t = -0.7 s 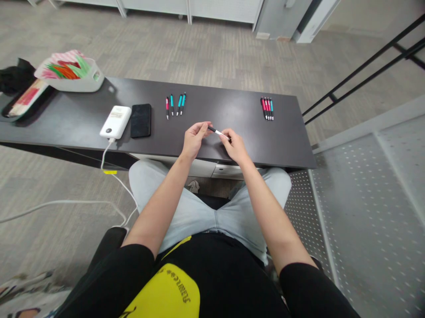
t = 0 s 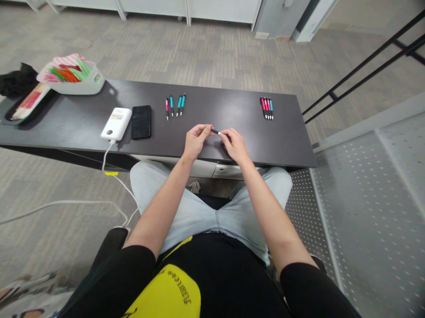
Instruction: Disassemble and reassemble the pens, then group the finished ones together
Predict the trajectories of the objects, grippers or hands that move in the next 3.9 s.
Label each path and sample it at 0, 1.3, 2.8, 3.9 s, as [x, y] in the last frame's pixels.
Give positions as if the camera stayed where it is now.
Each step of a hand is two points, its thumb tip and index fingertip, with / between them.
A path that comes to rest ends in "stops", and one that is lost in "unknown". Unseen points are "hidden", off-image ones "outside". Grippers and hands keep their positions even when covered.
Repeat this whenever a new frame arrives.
left hand: [215, 121]/[210, 128] [209, 129]/[205, 122] [223, 128]/[211, 133] [215, 131]/[205, 142]

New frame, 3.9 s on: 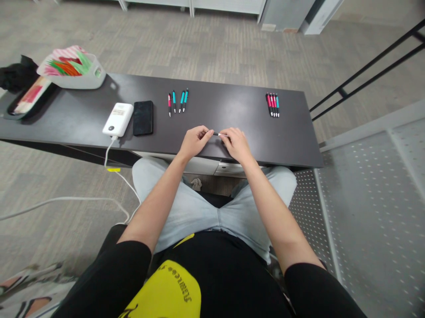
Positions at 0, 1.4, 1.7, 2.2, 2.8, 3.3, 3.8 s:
white pen barrel with refill: [221, 135] [230, 127] [229, 128] [227, 130] [228, 129] [227, 130] [225, 131]
black pen grip section: [214, 133] [204, 126] [206, 131] [210, 138] [212, 135] [205, 127] [204, 126]
left hand: [219, 129]/[208, 139] [202, 128]/[202, 128] [204, 136]/[204, 134] [212, 144]/[213, 141] [206, 138]/[210, 138] [203, 134]/[204, 136] [206, 133]/[205, 132]
right hand: [217, 134]/[217, 139] [228, 127]/[228, 131] [227, 128]/[227, 133] [225, 130]/[225, 133] stops

